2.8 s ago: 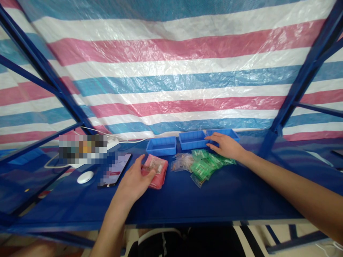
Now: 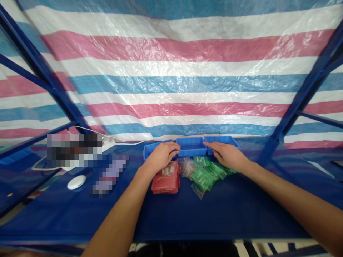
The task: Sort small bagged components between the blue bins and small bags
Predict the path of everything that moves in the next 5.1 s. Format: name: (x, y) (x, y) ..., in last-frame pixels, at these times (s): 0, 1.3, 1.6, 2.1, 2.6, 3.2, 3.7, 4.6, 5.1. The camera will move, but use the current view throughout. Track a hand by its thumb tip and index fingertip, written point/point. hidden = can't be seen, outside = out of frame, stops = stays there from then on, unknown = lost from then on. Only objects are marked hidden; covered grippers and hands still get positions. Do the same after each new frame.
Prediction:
small green component bag: hidden hidden hidden (212, 165) (206, 157) (195, 152) (194, 156) (196, 158) (201, 159)
left hand: (179, 151)/(183, 151) (180, 153)/(183, 152) (180, 154)/(183, 153) (179, 151)/(182, 148) (189, 154)/(191, 147) (192, 157)/(196, 146) (196, 167)/(204, 158) (194, 160)/(197, 146) (197, 164)/(201, 158)
right hand: (214, 151)/(204, 143) (219, 152)/(210, 145) (216, 153)/(209, 145) (208, 169)/(200, 162) (210, 155)/(204, 152) (196, 157)/(197, 151) (200, 158)/(200, 147) (199, 160)/(198, 153) (206, 149)/(199, 152)

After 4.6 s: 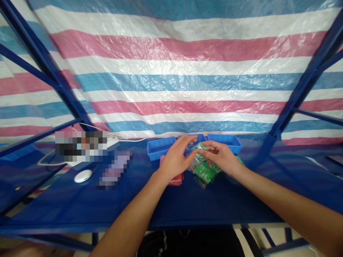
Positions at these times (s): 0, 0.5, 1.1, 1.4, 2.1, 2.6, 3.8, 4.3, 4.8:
small green component bag: (199, 151) (204, 151) (202, 145) (204, 146) (202, 145) (202, 147) (199, 144) (166, 136) (160, 147)
left hand: (197, 151)/(200, 139) (200, 155)/(203, 150) (196, 149)/(196, 139) (203, 157)/(203, 147) (198, 150)/(198, 142) (198, 150)/(197, 143) (199, 154)/(197, 142) (165, 137)/(168, 132) (155, 138)/(156, 137)
right hand: (201, 152)/(201, 146) (208, 142)/(202, 145) (203, 148)/(210, 152) (203, 152)/(205, 148) (202, 152)/(201, 149) (204, 151)/(203, 147) (205, 150)/(199, 147) (205, 150)/(200, 150) (205, 155)/(198, 153)

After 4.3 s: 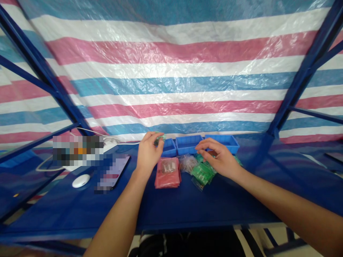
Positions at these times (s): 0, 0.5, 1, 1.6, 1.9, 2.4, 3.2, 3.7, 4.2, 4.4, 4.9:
pink bag with metal parts: (168, 168) (168, 168) (168, 168) (171, 166) (171, 164) (179, 167) (186, 161) (188, 153) (186, 155) (186, 156) (189, 155)
small green component bag: (160, 139) (154, 151) stops
left hand: (162, 140)/(165, 135) (152, 141)/(153, 140) (165, 142)/(165, 143) (181, 179)/(183, 163) (180, 171)/(183, 159) (185, 167)/(188, 149) (185, 155)/(190, 147) (185, 155)/(191, 146) (182, 149)/(183, 146) (185, 152)/(186, 144) (186, 152)/(186, 152)
right hand: (201, 152)/(196, 151) (201, 157)/(194, 155) (195, 172)/(188, 163) (195, 169)/(189, 164) (195, 169)/(190, 164) (196, 168)/(188, 161) (198, 157)/(190, 154) (198, 152)/(192, 152) (198, 151)/(197, 148) (196, 156)/(194, 149) (195, 155)/(195, 153)

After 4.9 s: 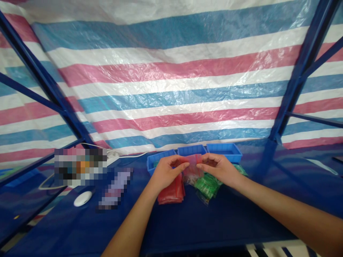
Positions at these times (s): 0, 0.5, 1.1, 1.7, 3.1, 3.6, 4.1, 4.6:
pink bag with metal parts: (192, 168) (194, 167) (193, 165) (195, 165) (198, 157) (191, 155) (194, 160) (194, 159)
left hand: (189, 164)/(189, 164) (190, 165)/(190, 163) (187, 163)/(186, 156) (189, 165)/(188, 158) (199, 172)/(198, 160) (188, 161)/(191, 158) (190, 162)/(191, 162) (189, 160)/(190, 163)
right hand: (199, 167)/(198, 165) (200, 164)/(199, 164) (200, 162)/(201, 163) (199, 163)/(197, 160) (202, 160)/(206, 159) (203, 158)/(203, 148) (201, 162)/(201, 160) (198, 169)/(195, 162)

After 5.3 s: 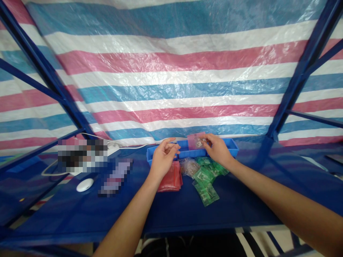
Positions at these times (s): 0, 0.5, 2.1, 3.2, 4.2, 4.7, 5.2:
pink bag with metal parts: (197, 141) (192, 146) stops
small green component bag: (208, 195) (208, 195) (208, 195) (208, 195) (213, 206) (212, 204) (201, 185)
left hand: (179, 145)/(176, 140) (179, 146)/(177, 141) (183, 153)/(186, 151) (187, 160)/(191, 160) (225, 226)/(222, 202) (228, 223)/(217, 203) (228, 211)/(213, 202)
right hand: (204, 142)/(200, 140) (197, 148)/(195, 143) (189, 150)/(192, 150) (202, 167)/(196, 167) (202, 164)/(197, 165) (200, 166)/(196, 165) (201, 163)/(196, 163)

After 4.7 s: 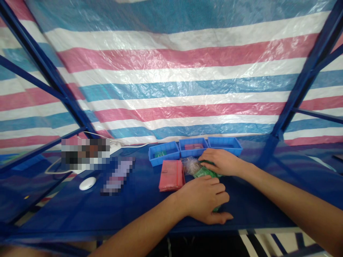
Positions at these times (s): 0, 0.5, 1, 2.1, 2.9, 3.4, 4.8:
small green component bag: (217, 205) (204, 185) (193, 165) (196, 151) (197, 147) (197, 151) (167, 143)
left hand: (233, 224)/(221, 203) (233, 212)/(217, 202) (191, 151)/(192, 140) (195, 154)/(192, 143) (193, 153)/(193, 145) (193, 153)/(191, 143) (165, 145)/(167, 142)
right hand: (203, 165)/(199, 164) (204, 163)/(199, 163) (199, 166)/(195, 159) (199, 159)/(201, 151) (206, 146)/(202, 155) (201, 154)/(203, 153) (199, 155)/(197, 152)

